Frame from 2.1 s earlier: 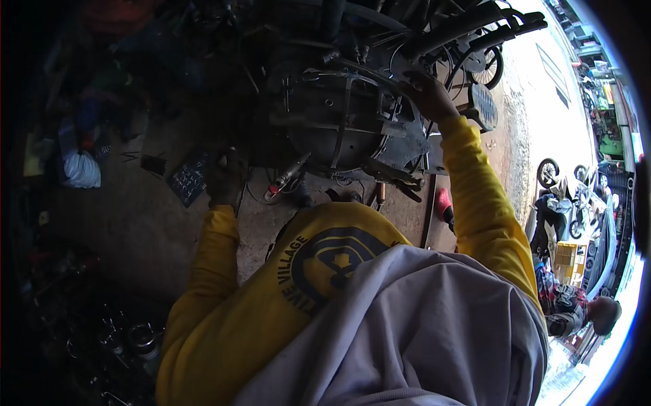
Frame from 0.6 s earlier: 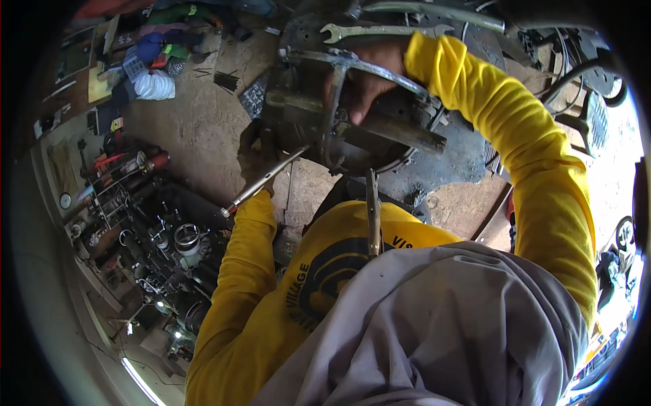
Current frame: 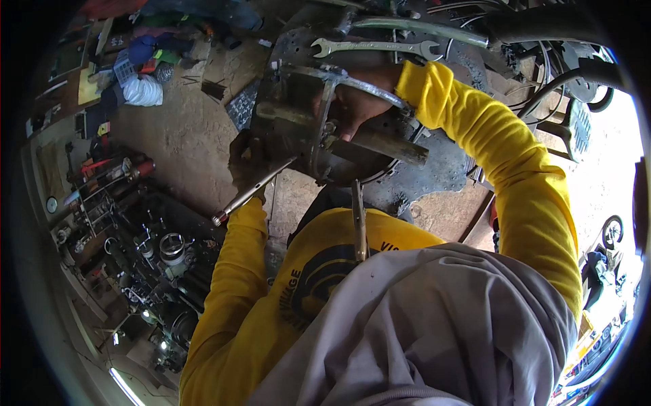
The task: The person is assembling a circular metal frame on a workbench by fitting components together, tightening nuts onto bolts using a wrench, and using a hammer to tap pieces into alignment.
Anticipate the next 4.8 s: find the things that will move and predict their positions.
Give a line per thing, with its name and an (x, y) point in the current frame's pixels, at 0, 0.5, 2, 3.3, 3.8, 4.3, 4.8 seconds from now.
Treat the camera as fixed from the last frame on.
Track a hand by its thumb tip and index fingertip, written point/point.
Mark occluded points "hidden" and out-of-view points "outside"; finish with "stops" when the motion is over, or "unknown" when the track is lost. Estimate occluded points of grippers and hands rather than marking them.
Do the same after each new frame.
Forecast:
large silver open-ended wrench: (376, 47) (376, 47) (376, 47) (381, 53) (388, 86) (388, 101) (389, 94)
left hand: (257, 139)/(248, 133) (258, 140)/(246, 132) (257, 138)/(250, 133) (261, 138)/(254, 132) (260, 138)/(254, 132) (267, 141)/(261, 133) (274, 143)/(259, 130)
right hand: (339, 136)/(316, 119) (339, 141)/(318, 129) (342, 138)/(324, 118) (398, 52)/(392, 44) (399, 75)/(390, 71) (404, 94)/(400, 92) (407, 82)/(399, 77)

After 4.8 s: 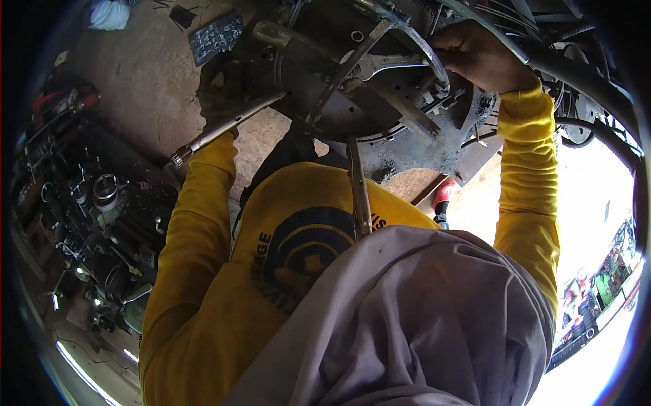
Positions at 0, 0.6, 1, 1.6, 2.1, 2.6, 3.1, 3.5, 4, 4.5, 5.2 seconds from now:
large silver open-ended wrench: (419, 61) (400, 33) (350, 20) (449, 44) (444, 42) stops
right hand: (434, 56)/(427, 49) (413, 24)/(406, 15) outside (447, 35)/(454, 39) (379, 19)/(360, 2) (359, 79)/(343, 67) (353, 83)/(334, 62) (350, 86)/(330, 65) (351, 89)/(324, 60) (352, 86)/(329, 66) (345, 74)/(325, 60)

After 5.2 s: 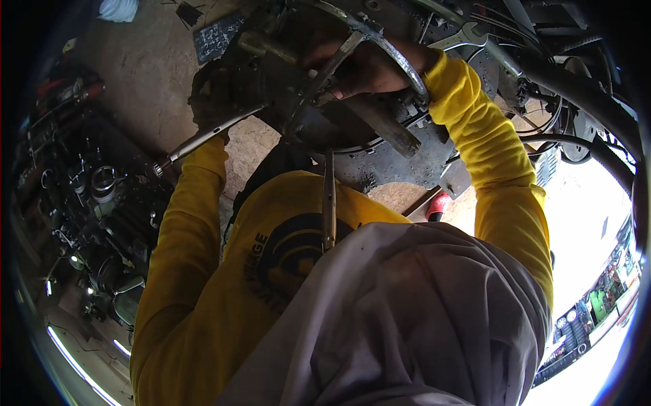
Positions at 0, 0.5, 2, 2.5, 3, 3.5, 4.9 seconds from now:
small steel nut: (342, 46) (342, 46) hidden (330, 79) (328, 87) (330, 82) (330, 82)
right hand: (326, 85)/(306, 71) (360, 27)/(337, 8) (341, 56)/(324, 35) (339, 80)/(316, 55) (333, 99)/(314, 83) (392, 14)/(387, 2) (340, 87)/(319, 72)

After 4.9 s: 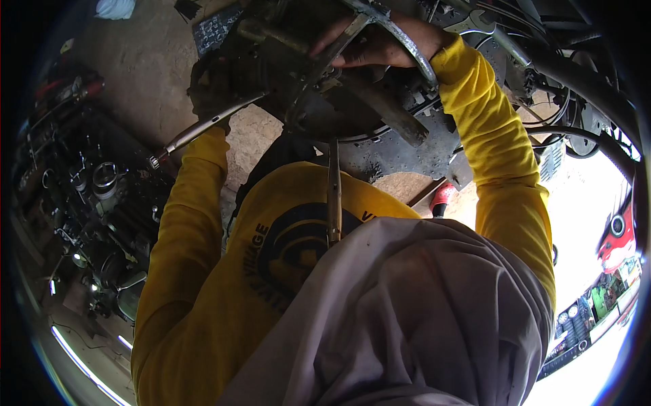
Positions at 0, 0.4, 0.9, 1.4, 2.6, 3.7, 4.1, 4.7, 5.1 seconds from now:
right hand: (343, 74)/(321, 59) (349, 41)/(328, 22) (335, 71)/(317, 53) (337, 80)/(314, 62) (330, 90)/(303, 66) (334, 84)/(315, 67) (331, 76)/(311, 54) (347, 82)/(336, 64) (337, 80)/(313, 52)

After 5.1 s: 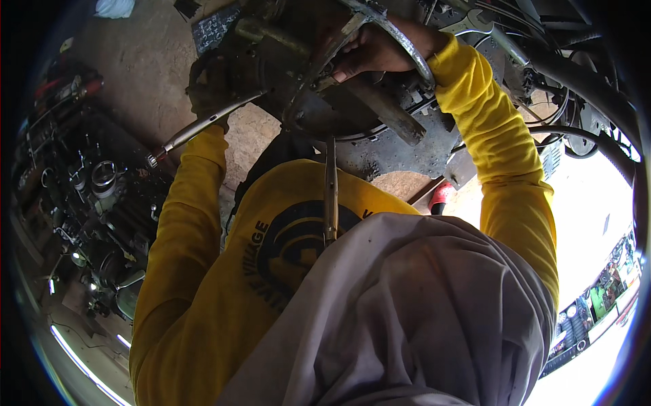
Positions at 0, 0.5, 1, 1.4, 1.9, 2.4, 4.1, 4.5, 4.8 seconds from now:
large silver open-ended wrench: (427, 41) (427, 41) (431, 18) (365, 19) (392, 35) (350, 22) (396, 36) (408, 46) (383, 24)
right hand: (334, 79)/(311, 51) (406, 31)/(399, 11) (451, 13)/(452, 5) outside (408, 17)/(415, 9) outside (410, 26)/(418, 19) (421, 46)/(427, 42) (404, 8)/outside

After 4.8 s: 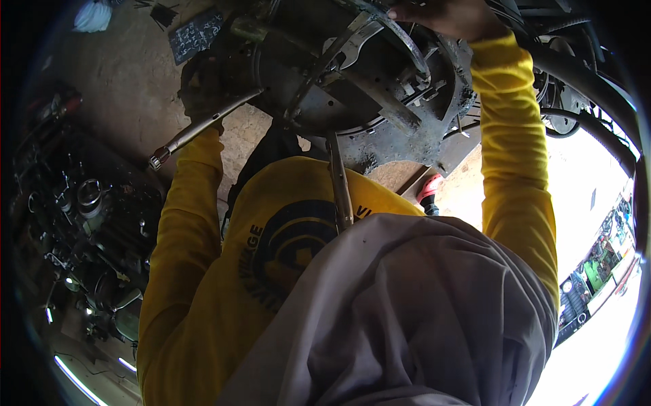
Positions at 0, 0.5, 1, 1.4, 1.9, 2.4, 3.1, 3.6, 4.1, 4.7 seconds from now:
large silver open-ended wrench: (380, 22) (333, 13) (364, 15) (370, 13) (402, 54) (373, 19) (339, 8) (346, 11) (469, 52) (436, 27)
left hand: (217, 66)/(211, 59) (223, 74)/(215, 59) (221, 72)/(213, 54) (225, 70)/(218, 56) (225, 68)/(215, 58) (213, 72)/(209, 52) (244, 32)/(224, 32) (233, 32)/(215, 35) (232, 33)/(217, 32) (225, 32)/(216, 31)
right hand: (396, 7)/outside outside outside outside (411, 40)/(433, 51) (387, 10)/outside outside outside (489, 63)/(491, 64) (457, 22)/(472, 20)

